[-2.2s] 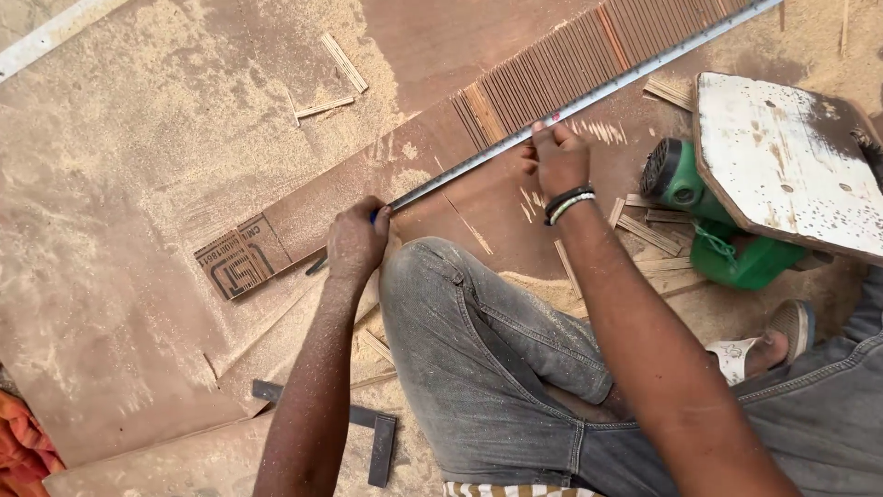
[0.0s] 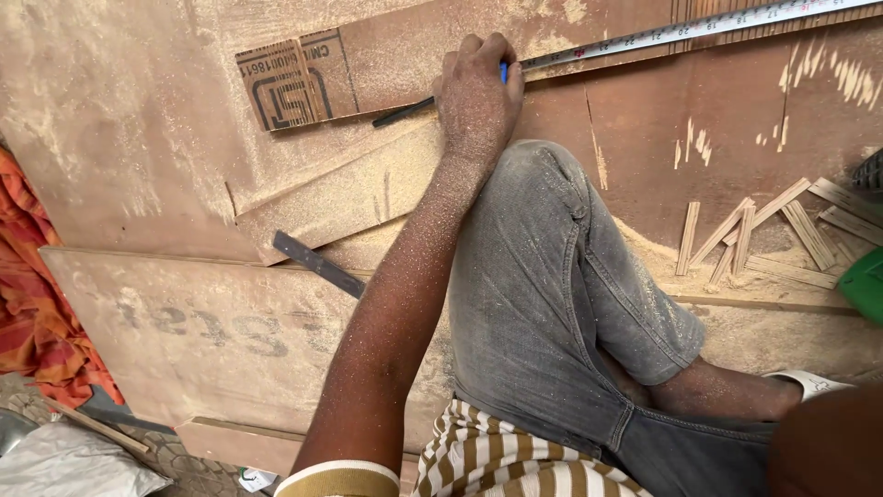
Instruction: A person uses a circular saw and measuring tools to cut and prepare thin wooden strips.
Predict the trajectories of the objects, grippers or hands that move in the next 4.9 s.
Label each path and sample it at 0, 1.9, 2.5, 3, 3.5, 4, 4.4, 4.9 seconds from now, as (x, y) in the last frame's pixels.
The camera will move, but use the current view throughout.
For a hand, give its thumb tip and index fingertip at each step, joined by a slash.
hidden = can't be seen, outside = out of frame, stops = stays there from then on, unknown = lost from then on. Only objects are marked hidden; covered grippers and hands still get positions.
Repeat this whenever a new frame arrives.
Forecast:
blue tape measure: (505, 72) (522, 131) (409, 430) hidden hidden hidden hidden hidden
green circular saw with wooden base: (866, 255) (866, 255) (866, 255) (866, 255) outside outside (882, 182) (859, 197)
left hand: (516, 66)/(506, 59) (514, 88)/(511, 90) (434, 400)/(404, 354) outside outside/(870, 123) (782, 188)/(781, 190) (756, 189)/(766, 199) (758, 185)/(761, 194)

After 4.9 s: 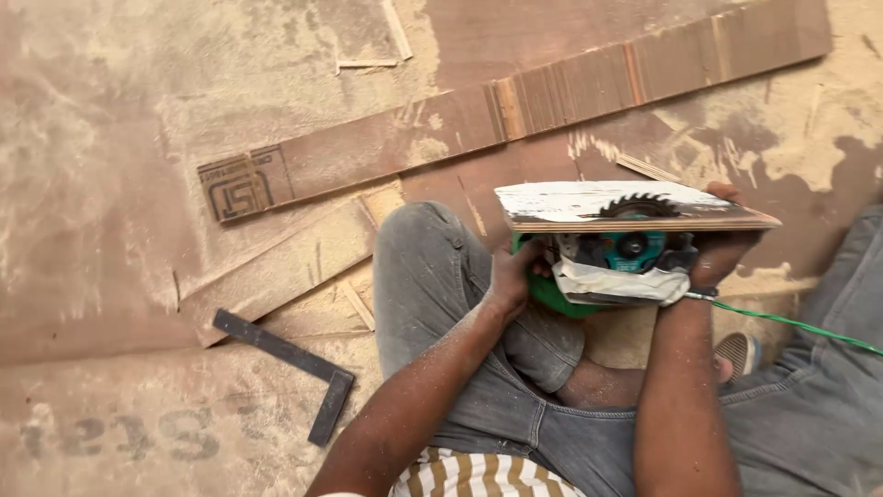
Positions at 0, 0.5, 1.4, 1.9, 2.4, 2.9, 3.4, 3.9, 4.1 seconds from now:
green circular saw with wooden base: (621, 248) (600, 234) (596, 243) (583, 231) (584, 236) (585, 240) (584, 237) (585, 235) (590, 234)
left hand: (538, 241)/(544, 247) (527, 234)/(538, 238) (531, 240)/(537, 248) (525, 245)/(528, 249) (529, 239)/(530, 251) (529, 249)/(530, 256) (527, 244)/(527, 258) (529, 239)/(531, 250) (530, 239)/(534, 247)
right hand: (773, 220)/(723, 195) (730, 210)/(722, 175) (756, 214)/(699, 187) (748, 185)/(712, 152) (748, 214)/(713, 180) (767, 210)/(712, 167) (765, 214)/(712, 180) (766, 221)/(714, 188) (769, 214)/(724, 174)

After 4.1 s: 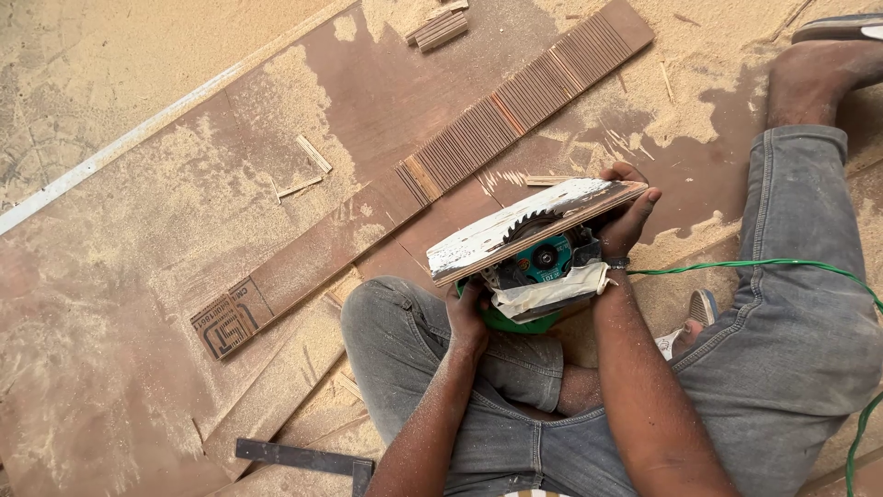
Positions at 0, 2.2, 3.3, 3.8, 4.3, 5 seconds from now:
green circular saw with wooden base: (534, 255) (633, 274) (701, 137) (562, 185) (530, 188) (530, 189)
black try square: (323, 461) hidden (328, 317) (396, 194) (426, 178) (423, 174)
left hand: (477, 278)/(483, 283) (520, 216)/(499, 176) (396, 367)/(370, 353) (422, 257)/(407, 236) (446, 242)/(431, 221) (448, 240)/(434, 169)
right hand: (661, 195)/(618, 172) (683, 220)/(679, 192) (810, 145)/(805, 147) (579, 215)/(573, 190) (545, 218)/(542, 195) (588, 190)/(561, 223)

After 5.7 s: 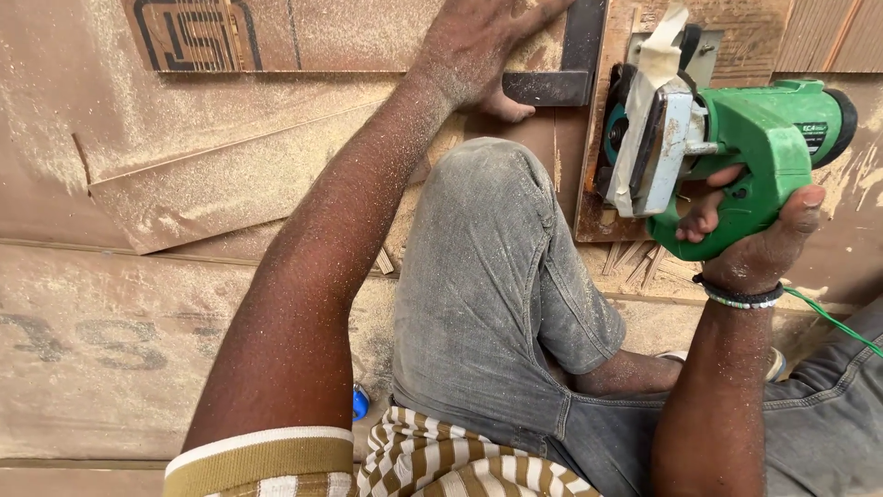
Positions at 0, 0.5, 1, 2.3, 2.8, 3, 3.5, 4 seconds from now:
green circular saw with wooden base: (711, 138) (780, 185) (721, 166) (685, 110) outside outside outside (848, 122)
black try square: (582, 41) (576, 37) (567, 43) (541, 37) outside (491, 2) outside outside
left hand: (521, 123)/outside (513, 125)/(565, 4) (504, 135)/(564, 8) (495, 138)/(544, 18) (483, 157)/(511, 16) (492, 151)/(509, 15) (495, 122)/outside (581, 88)/(541, 71)
right hand: (829, 215)/(722, 205) outside/(792, 237) (822, 229)/(723, 219) (774, 165)/(684, 160) outside/(685, 27) outside outside (846, 207)/(849, 188)

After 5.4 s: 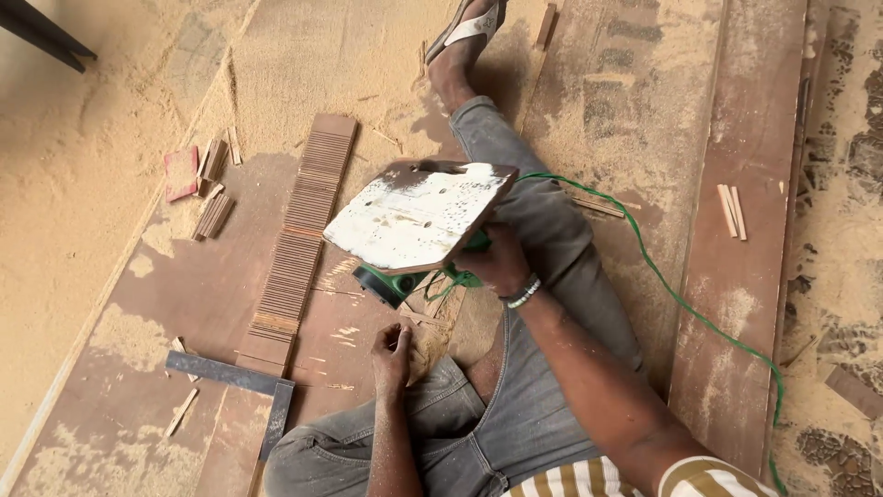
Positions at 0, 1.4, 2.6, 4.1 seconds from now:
green circular saw with wooden base: (418, 232) (603, 252) stops
small bunch of thin wooden strips: hidden (413, 385) (376, 330) (385, 355)
bundle of thin wooden strips: hidden (436, 334) (433, 302) (693, 212)
left hand: (405, 328)/(399, 325) (395, 381)/(390, 373) (380, 356)/(385, 348) (375, 339)/(396, 325)
right hand: (456, 255)/(457, 237) (633, 272)/(634, 266) (425, 309)/(434, 310) (682, 225)/(683, 224)

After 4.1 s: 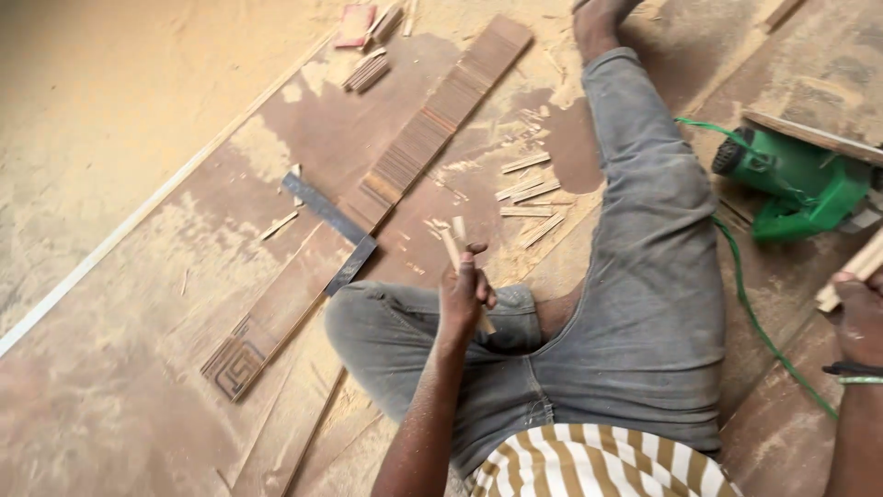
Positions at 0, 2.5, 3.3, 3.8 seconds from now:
small bunch of thin wooden strips: (466, 273) (422, 492) (324, 376) (355, 208)
bundle of thin wooden strips: (854, 272) (391, 91) (375, 99) (375, 99)
left hand: (465, 253)/(486, 250) outside (336, 366)/(333, 374) (373, 228)/(340, 205)
right hand: (838, 279)/(838, 279) (449, 91)/(445, 77) (468, 115)/(455, 96) (481, 131)/(446, 98)

